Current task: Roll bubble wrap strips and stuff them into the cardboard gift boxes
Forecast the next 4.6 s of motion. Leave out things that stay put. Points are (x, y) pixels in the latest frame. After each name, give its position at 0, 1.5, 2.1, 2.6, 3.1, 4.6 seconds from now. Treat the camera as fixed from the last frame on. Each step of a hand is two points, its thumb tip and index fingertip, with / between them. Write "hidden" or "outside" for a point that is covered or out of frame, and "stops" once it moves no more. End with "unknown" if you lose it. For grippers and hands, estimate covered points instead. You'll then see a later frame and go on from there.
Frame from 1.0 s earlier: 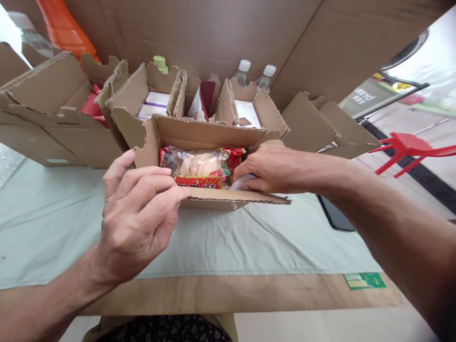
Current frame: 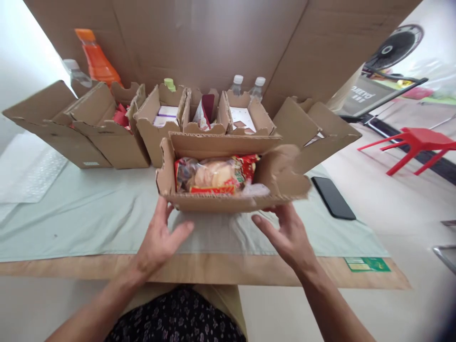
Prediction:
cardboard box with red snack bag: (224, 179) (270, 219) (274, 215) (349, 206) (313, 174) (281, 134)
cardboard box with white carton: (246, 116) (246, 116) (246, 116) (246, 116) (246, 116) (244, 133)
bubble wrap strip: (255, 191) (296, 243) (299, 238) hidden hidden hidden
left hand: (191, 218)/(182, 191) (213, 232)/(202, 199) (217, 234)/(208, 199) (219, 238)/(225, 222) (219, 240)/(225, 223) (218, 236)/(224, 219)

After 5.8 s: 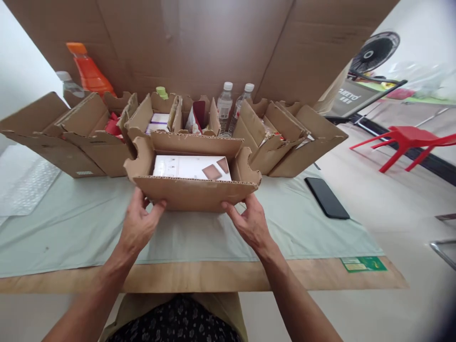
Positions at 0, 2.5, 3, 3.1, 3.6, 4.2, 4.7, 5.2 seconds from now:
cardboard box with white carton: (194, 178) (203, 170) stops
bubble wrap strip: hidden outside (135, 262) (175, 258) (220, 264) (196, 249) (199, 246) (197, 252)
left hand: (165, 199)/(158, 185) outside (147, 278)/(131, 282) (180, 297)/(171, 294) (188, 255)/(171, 263) (180, 220)/(176, 218) (189, 270)/(197, 241) (188, 281)/(196, 248)

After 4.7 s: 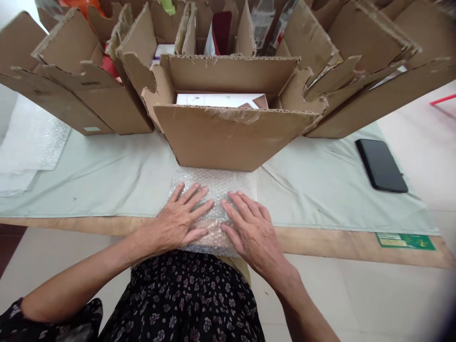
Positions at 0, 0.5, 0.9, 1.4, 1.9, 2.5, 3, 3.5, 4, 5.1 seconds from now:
bubble wrap strip: (215, 209) (213, 214) (212, 226) (215, 210) (216, 221) (223, 237) (221, 210) (221, 210) (219, 210) (224, 211)
left hand: (205, 229)/(213, 204) (204, 237)/(212, 210) (156, 287)/(188, 215) (180, 205)/(179, 187) (177, 197)/(179, 200) (218, 278)/(231, 240) (203, 228)/(210, 209) (212, 241)/(210, 219) (206, 237)/(213, 231) (212, 227)/(215, 215)
right hand: (227, 218)/(223, 202) (253, 254)/(237, 236) (263, 241)/(250, 235) (251, 207)/(256, 199) (248, 230)/(248, 218) (237, 281)/(224, 268) (241, 257)/(249, 222) (241, 240)/(225, 234) (234, 238)/(224, 231) (233, 218)/(228, 211)

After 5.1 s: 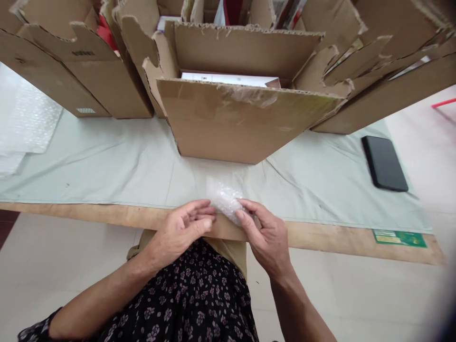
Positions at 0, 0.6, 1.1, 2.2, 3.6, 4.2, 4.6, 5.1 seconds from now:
cardboard box with white carton: (235, 99) (235, 99) (235, 99) (232, 104) (212, 101) (270, 169) (301, 168) (311, 132)
bubble wrap strip: (227, 201) (235, 232) hidden (290, 96) (335, 54) (354, 186) (383, 186) (361, 153)
left hand: (214, 217)/(217, 205) (220, 235)/(224, 235) (200, 138)/(196, 59) (196, 126)/(202, 72) (171, 169)/(128, 104) (212, 181)/(205, 141) (236, 156)/(234, 114) (236, 172)/(238, 141)
right hand: (236, 209)/(231, 202) (239, 229)/(236, 227) unknown

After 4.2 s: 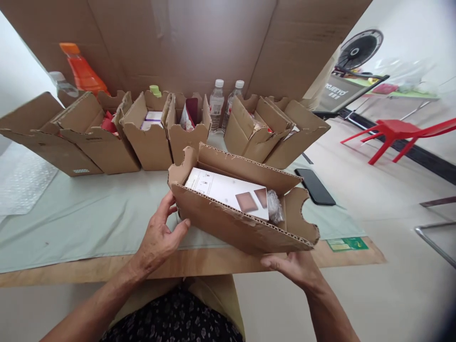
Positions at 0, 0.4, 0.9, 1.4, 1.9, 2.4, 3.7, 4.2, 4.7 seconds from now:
cardboard box with white carton: (235, 201) (256, 199) (256, 174) (246, 160) (235, 137) (230, 115) stops
cardboard box with maroon and white pouch: (189, 128) (189, 128) (189, 128) (189, 128) (189, 128) (188, 128) (211, 159) (199, 162) (199, 162)
bubble wrap strip: (274, 206) (287, 204) (272, 186) (250, 167) hidden hidden hidden hidden hidden
bubble wrap strip: hidden hidden hidden hidden hidden hidden hidden outside (72, 235)
left hand: (187, 216)/(180, 186) (204, 194)/(198, 167) (209, 207)/(207, 182) (214, 213)/(212, 184) (211, 212)/(211, 184) (197, 197)/(201, 183) (158, 199)/(145, 173) (29, 197)/(31, 197) (59, 231)/(60, 242)

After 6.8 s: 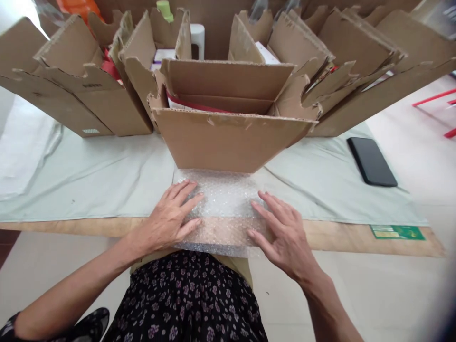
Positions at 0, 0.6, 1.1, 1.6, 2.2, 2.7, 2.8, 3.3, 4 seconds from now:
bubble wrap strip: (217, 213) (219, 225) (220, 207) (220, 216) (215, 236) (209, 211) (211, 208) (211, 209) (213, 204)
left hand: (196, 220)/(202, 199) (176, 233)/(188, 229) (179, 202)/(179, 196) (175, 202)/(181, 183) (209, 261)/(221, 230) (193, 225)/(199, 205) (193, 222)/(197, 202) (194, 236)/(203, 233) (196, 220)/(195, 205)
right hand: (248, 229)/(248, 206) (271, 245)/(250, 236) (255, 203)/(260, 198) (252, 215)/(253, 207) (232, 270)/(221, 260) (226, 252)/(228, 222) (223, 250)/(214, 233) (225, 233)/(215, 232) (224, 215)/(219, 208)

